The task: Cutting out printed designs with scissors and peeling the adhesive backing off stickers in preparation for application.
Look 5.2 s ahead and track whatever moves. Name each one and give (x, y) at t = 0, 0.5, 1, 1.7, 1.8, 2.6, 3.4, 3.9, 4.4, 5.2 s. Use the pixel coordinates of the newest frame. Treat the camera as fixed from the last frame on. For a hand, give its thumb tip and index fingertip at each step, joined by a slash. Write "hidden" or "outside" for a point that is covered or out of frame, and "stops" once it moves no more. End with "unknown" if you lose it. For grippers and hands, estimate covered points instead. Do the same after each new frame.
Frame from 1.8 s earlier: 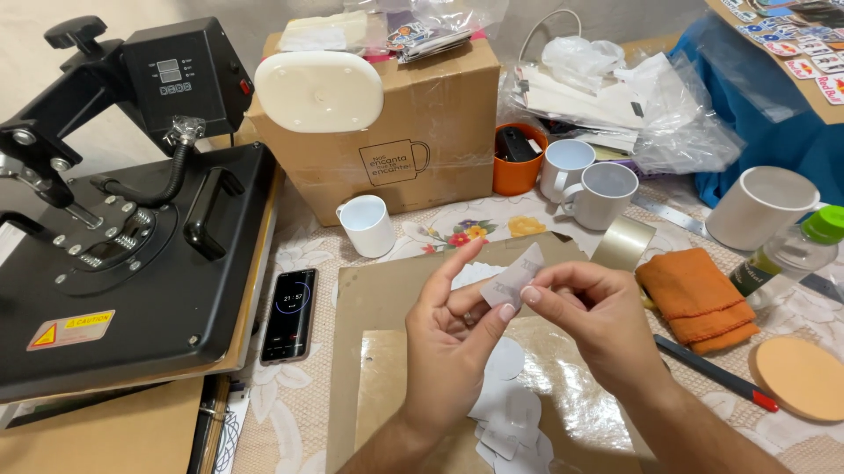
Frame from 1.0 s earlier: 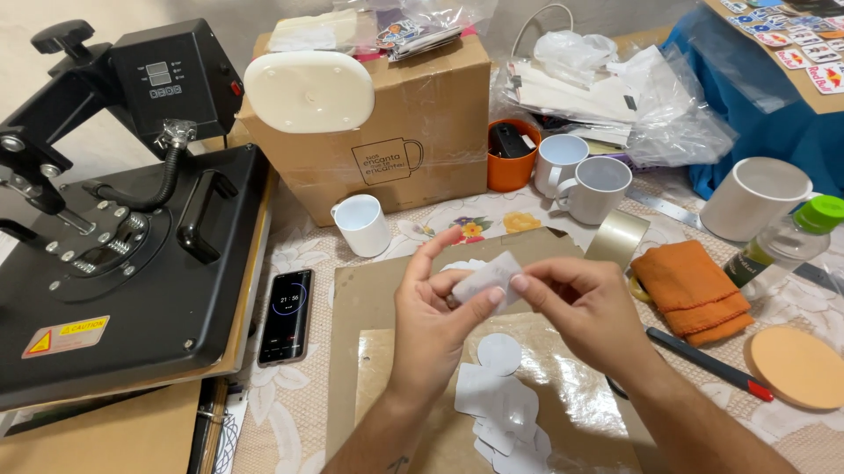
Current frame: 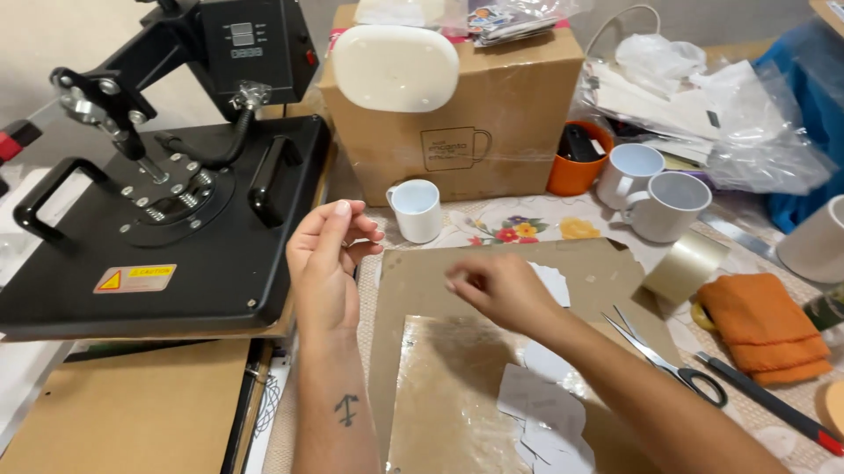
small white mug: (417, 211) (427, 209) (513, 296) (488, 279) (487, 275) (438, 212) stops
left hand: (344, 207)/(359, 206) (307, 206)/(324, 204) (470, 245)/(486, 261) (476, 249)/(474, 251) (475, 250)/(474, 252) (445, 245)/(441, 236) (556, 317)/(552, 310) (573, 323)/(489, 210) (575, 306)/(573, 311) (568, 323)/(563, 319)
right hand: (452, 286)/(449, 274) (437, 235)/(436, 231) (577, 336)/(540, 330) (531, 325)/(510, 318) (506, 316)/(504, 315) (501, 261)/(494, 249) (619, 324)/(600, 294) (619, 317)/(613, 310) (621, 325)/(596, 306) (676, 398)/(675, 357)

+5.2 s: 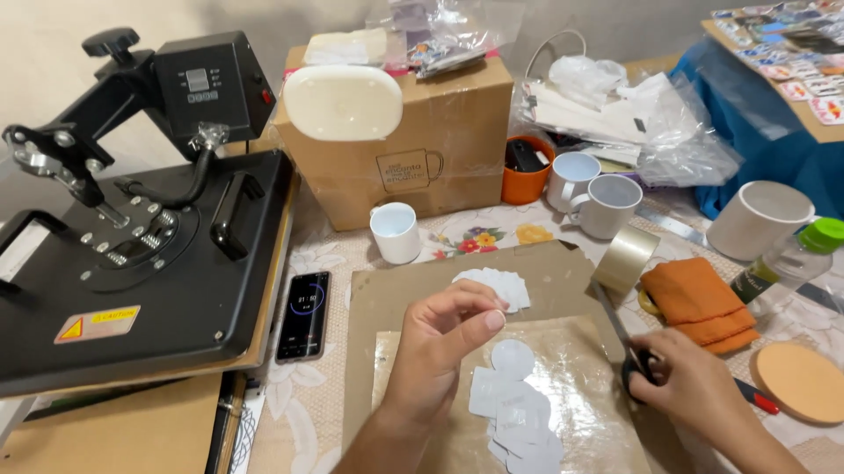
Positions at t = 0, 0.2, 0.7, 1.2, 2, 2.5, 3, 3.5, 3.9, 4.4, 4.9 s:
black-handled scissors: (630, 353) (616, 405) (576, 382) (593, 350) (585, 342) (572, 346) stops
round white paper cutout: (512, 359) (512, 359) (512, 359) (512, 359) (512, 359) (512, 359) (518, 352) (521, 354) (530, 430) stops
left hand: (502, 318)/(496, 315) (511, 327)/(512, 325) (524, 329)/(533, 324) (504, 310)/(497, 298) (508, 305)/(466, 243) (488, 304)/(425, 231) (467, 314)/(405, 241) (463, 315)/(401, 242) (460, 320)/(399, 248) (456, 317)/(396, 245) (470, 308)/(411, 239)
right hand: (629, 382)/(626, 344) (576, 447)/(583, 389) (535, 439)/(547, 405) (557, 376)/(578, 361) (591, 370)/(587, 351) (515, 382)/(518, 344) (525, 376)/(522, 336) (526, 349)/(527, 339) (497, 301)/(502, 278) (496, 307)/(505, 285) (517, 276)/(505, 268)

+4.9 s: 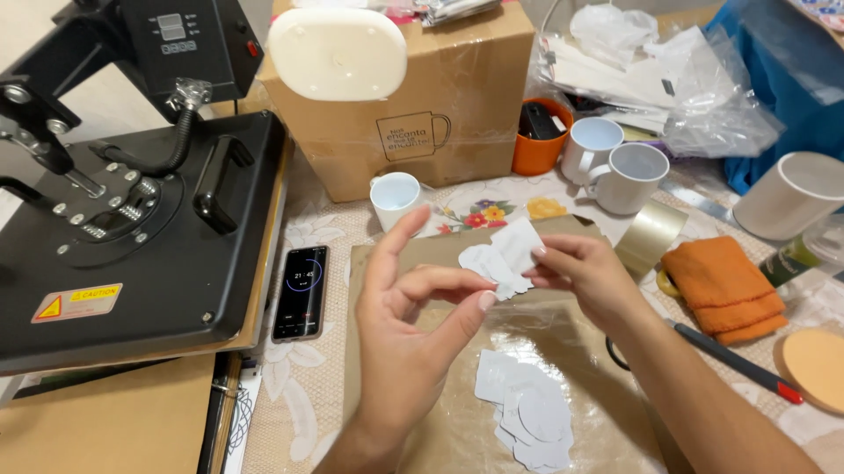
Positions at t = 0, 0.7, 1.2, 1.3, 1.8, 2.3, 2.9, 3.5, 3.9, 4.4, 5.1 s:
white paper cutout: (518, 246) (544, 269) (545, 272) (532, 284) (538, 284) (542, 290) (531, 287) hidden hidden hidden hidden
left hand: (492, 295)/(424, 214) (538, 312)/(537, 289) (492, 297)/(407, 238) (520, 288)/(451, 211) (522, 288)/(466, 213) (539, 302)/(472, 218) (533, 293)/(465, 216) (500, 301)/(508, 259) (523, 317)/(538, 283) (490, 278)/(505, 258) (531, 298)/(529, 303)
right hand: (534, 253)/(519, 244) (558, 315)/(551, 300) (565, 298)/(556, 294) (555, 311)/(547, 309) (554, 308)/(556, 316) (550, 299)/(552, 304) (552, 290)/(543, 302) (528, 366)/(522, 330) (552, 277)/(539, 261) (569, 301)/(569, 304) (604, 296)/(603, 241)

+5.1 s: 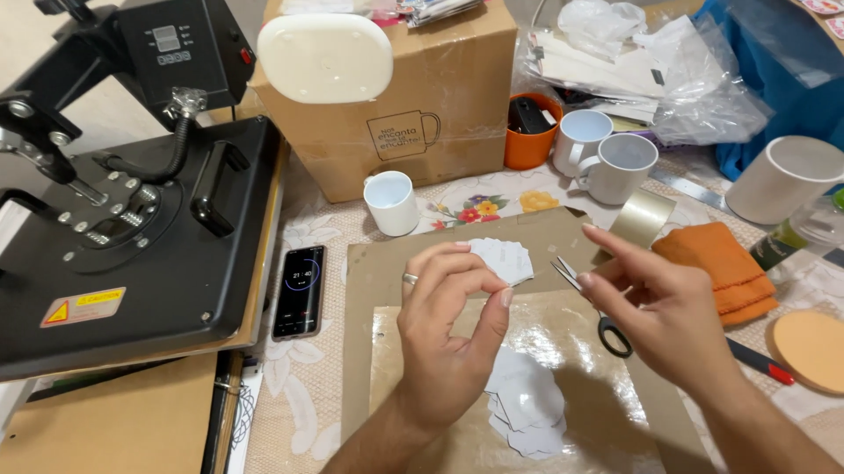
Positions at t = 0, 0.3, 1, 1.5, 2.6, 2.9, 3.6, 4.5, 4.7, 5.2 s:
black-handled scissors: (600, 316) (599, 309) (613, 298) (562, 370) (565, 331) (560, 342) (572, 293) (581, 285) stops
rectangular white paper cutout: hidden hidden hidden hidden hidden hidden hidden hidden (500, 250) (530, 275)
left hand: (503, 287)/(502, 292) (493, 282)/(492, 279) (499, 290)/(495, 289) (521, 305)/(529, 301) (494, 291)/(442, 209) (497, 286)/(455, 211) (463, 277)/(392, 209) (417, 293)/(331, 225) (446, 296)/(373, 216) (499, 303)/(461, 221)
right hand: (585, 285)/(583, 231) (608, 336)/(607, 317) (623, 331)/(620, 301) (535, 419)/(548, 382) (596, 316)/(594, 312) (592, 324)/(596, 313) (628, 297)/(624, 312) (502, 262)/(500, 243) (520, 238)/(516, 242) (561, 273)/(578, 292)

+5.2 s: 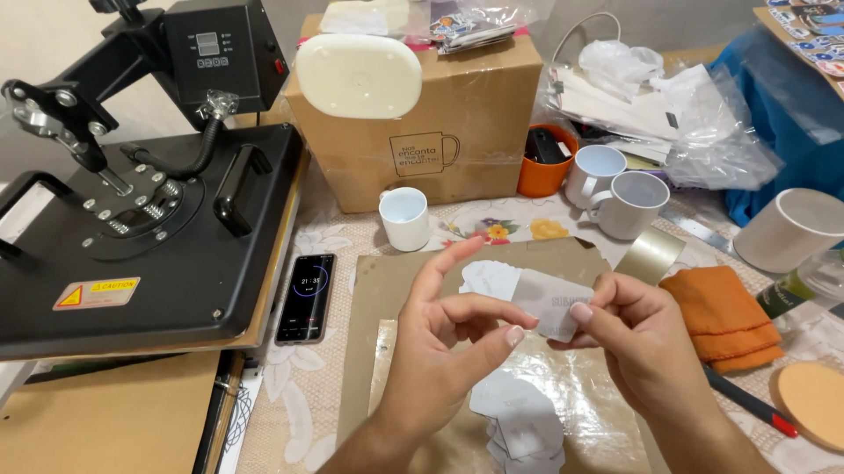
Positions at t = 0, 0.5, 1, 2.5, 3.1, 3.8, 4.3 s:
rectangular white paper cutout: (551, 304) (561, 313) (562, 304) (547, 430) (547, 430) hidden hidden
left hand: (521, 329)/(485, 246) (529, 333)/(485, 244) (525, 337)/(487, 250) (522, 336)/(531, 304) (479, 312)/(463, 291) (483, 296)/(481, 238) (484, 262)/(485, 231)
right hand: (577, 305)/(593, 325) (583, 316)/(602, 334) (577, 315)/(598, 319) (547, 308)/(541, 302) (597, 284)/(599, 258) (531, 277)/(549, 219) (527, 276)/(542, 219)

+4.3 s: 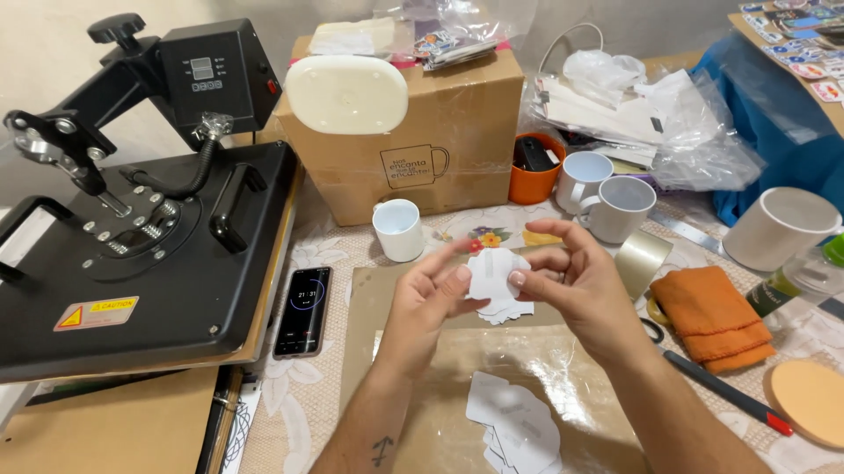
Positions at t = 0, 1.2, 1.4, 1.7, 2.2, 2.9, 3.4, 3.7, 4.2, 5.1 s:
small white mug: (398, 229) (398, 229) (398, 229) (398, 229) (398, 229) (398, 229) (398, 229) (398, 226) (418, 243) (402, 234)
roll of clear tape: (640, 262) (640, 262) (640, 262) (640, 262) (640, 262) (640, 262) (619, 261) (627, 263) (631, 268) (662, 249)
left hand: (469, 269)/(471, 239) (482, 295)/(501, 272) (485, 298)/(505, 272) (472, 282)/(492, 269) (512, 317)/(493, 259) (362, 267)/(371, 289) (321, 241)/(330, 248) (424, 249)/(359, 223) (429, 261)/(395, 227) (587, 304)/(587, 259)
right hand: (512, 282)/(526, 226) (507, 286)/(514, 294) (504, 284)/(518, 295) (512, 276)/(518, 284) (530, 344)/(530, 351) (640, 293)/(665, 269) (637, 263)/(635, 251) (647, 264)/(648, 252) (648, 271)/(642, 258) (698, 233)/(680, 236)

